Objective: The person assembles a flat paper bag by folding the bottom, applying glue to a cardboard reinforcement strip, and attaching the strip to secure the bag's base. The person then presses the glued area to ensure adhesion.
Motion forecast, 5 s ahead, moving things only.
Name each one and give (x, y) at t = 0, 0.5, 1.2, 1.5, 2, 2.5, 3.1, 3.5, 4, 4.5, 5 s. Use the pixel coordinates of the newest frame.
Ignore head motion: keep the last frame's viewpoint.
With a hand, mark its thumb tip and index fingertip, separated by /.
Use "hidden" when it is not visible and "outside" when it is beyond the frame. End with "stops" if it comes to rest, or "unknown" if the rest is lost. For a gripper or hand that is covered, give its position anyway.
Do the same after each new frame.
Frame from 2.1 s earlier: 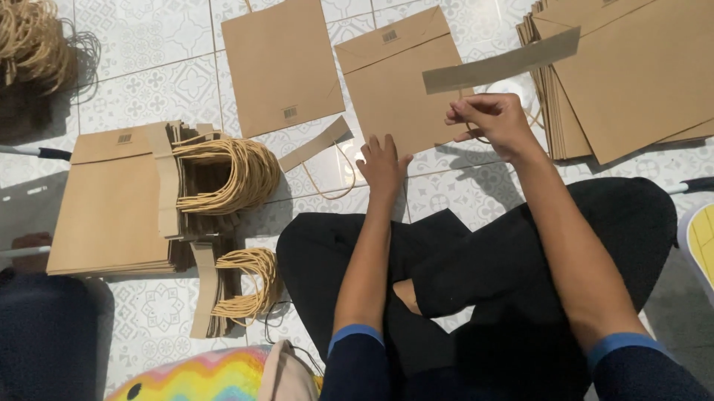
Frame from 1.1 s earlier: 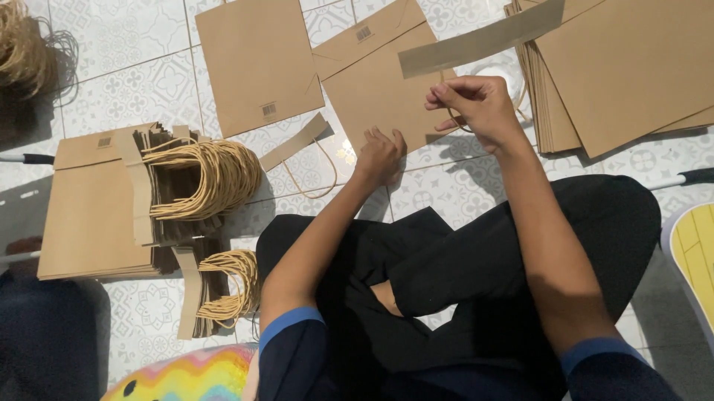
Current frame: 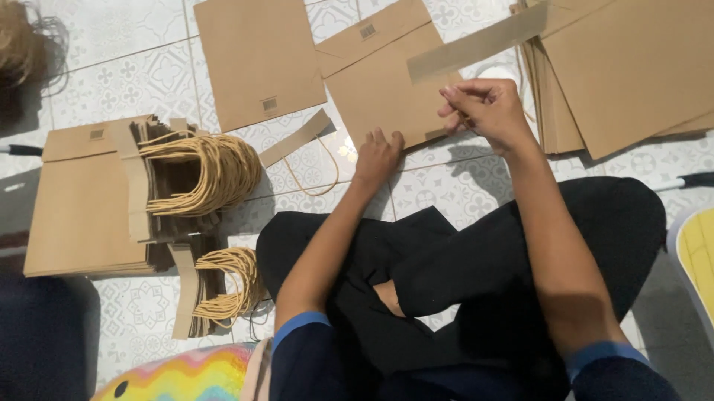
flat brown paper bag: (393, 78) (401, 69) (405, 65) stops
twisted paper handle with cardboard strip: (482, 58) (453, 138) (446, 143) (444, 141) (441, 135) (435, 134) stops
left hand: (394, 145)/(392, 132) (396, 126)/(397, 126) (401, 126)/(400, 123) (404, 127)/(402, 126) (406, 129)/(406, 129) (406, 132)/(405, 132) (407, 133)/(404, 134) (407, 132)/(403, 132) stops
right hand: (448, 94)/(445, 97) (453, 170)/(452, 168) (441, 163)/(440, 165) (433, 162)/(433, 164) (425, 157)/(426, 161) (420, 152)/(423, 147) (425, 149)/(439, 153) (472, 140)/(473, 135) (471, 139)/(467, 134) (475, 146)/(474, 134) (420, 157)/(459, 123)

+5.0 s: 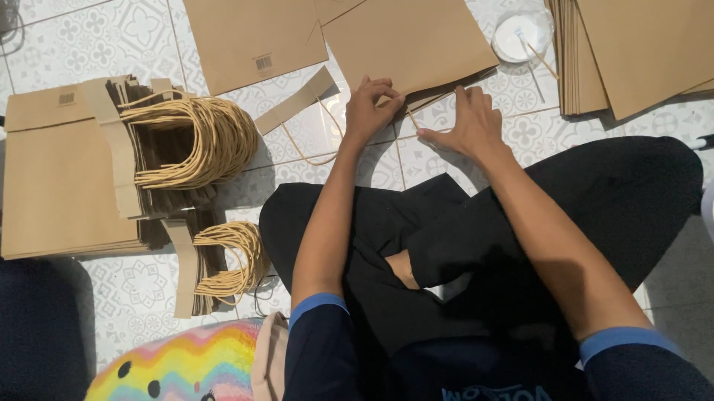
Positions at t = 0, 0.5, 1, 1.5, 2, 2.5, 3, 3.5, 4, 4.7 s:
right hand: (419, 131)/(459, 93) (425, 138)/(459, 97) (435, 130)/(469, 97) (471, 113)/(475, 105) (471, 109)/(473, 108) (474, 109)/(473, 107) (478, 108)/(474, 109) (481, 108)/(473, 107) (478, 107)/(474, 101) (477, 111)/(469, 105)

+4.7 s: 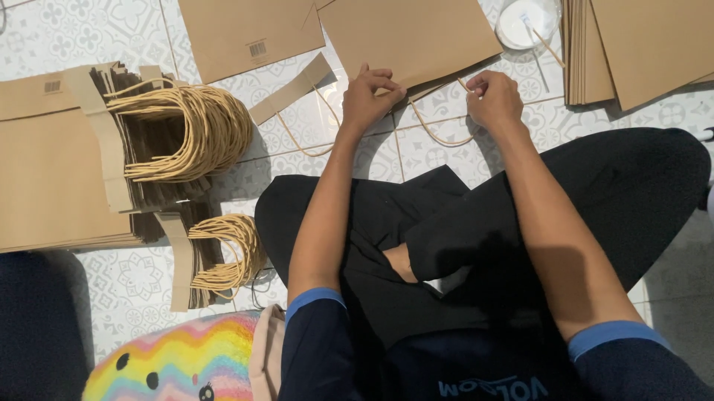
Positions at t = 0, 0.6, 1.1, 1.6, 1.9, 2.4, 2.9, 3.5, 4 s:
twisted paper handle with cardboard strip: (436, 94) (442, 109) stops
left hand: (405, 95)/(398, 94) (393, 106)/(399, 97) (390, 109)/(394, 85) (391, 117)/(393, 77) (389, 115)/(397, 87) (387, 114)/(385, 93) (380, 118)/(382, 83) stops
right hand: (478, 99)/(470, 92) (464, 89)/(458, 71) (409, 124)/(409, 89) (394, 118)/(399, 85) (413, 113)/(422, 81) (399, 128)/(392, 101) (382, 132)/(389, 98) (383, 137)/(384, 109) (389, 124)/(397, 99)

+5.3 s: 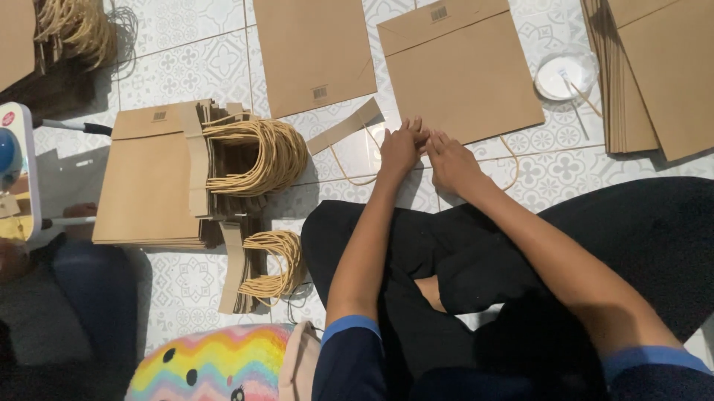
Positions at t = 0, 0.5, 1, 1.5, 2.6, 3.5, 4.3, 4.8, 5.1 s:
flat brown paper bag: (460, 70) (460, 71) (460, 70) (460, 73) (447, 70) (447, 73) (445, 74) (441, 68) (440, 67)
left hand: (426, 150)/(430, 132) (418, 146)/(427, 125) (412, 151)/(425, 127) (435, 144)/(430, 133) (427, 147)/(411, 131) (419, 142)/(409, 127) (416, 146)/(413, 130) (438, 152)/(448, 130) (433, 150)/(446, 127)
right hand: (438, 163)/(428, 141) (439, 164)/(423, 143) (462, 149)/(460, 147) (459, 158)/(454, 141) (452, 168)/(427, 143) (453, 164)/(453, 137) (424, 161)/(427, 142) (448, 167)/(450, 143) (455, 146)/(470, 123)

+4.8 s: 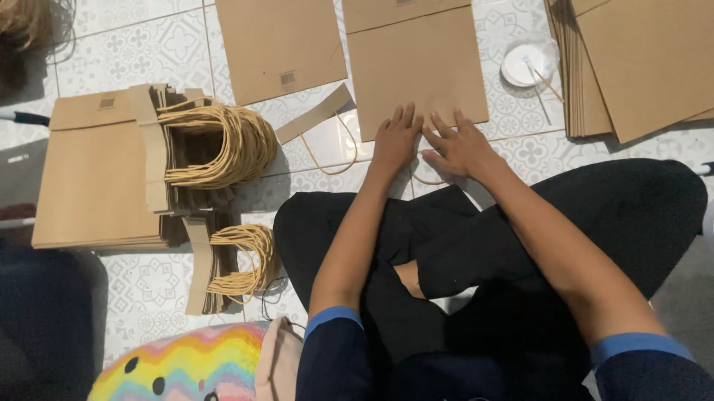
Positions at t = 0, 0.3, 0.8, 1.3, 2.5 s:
left hand: (414, 140)/(423, 117) (409, 138)/(422, 114) (424, 138)/(440, 122) stops
right hand: (424, 155)/(426, 130) (431, 133)/(445, 109) (430, 139)/(442, 110) (438, 140)/(462, 112) (458, 143)/(450, 115)

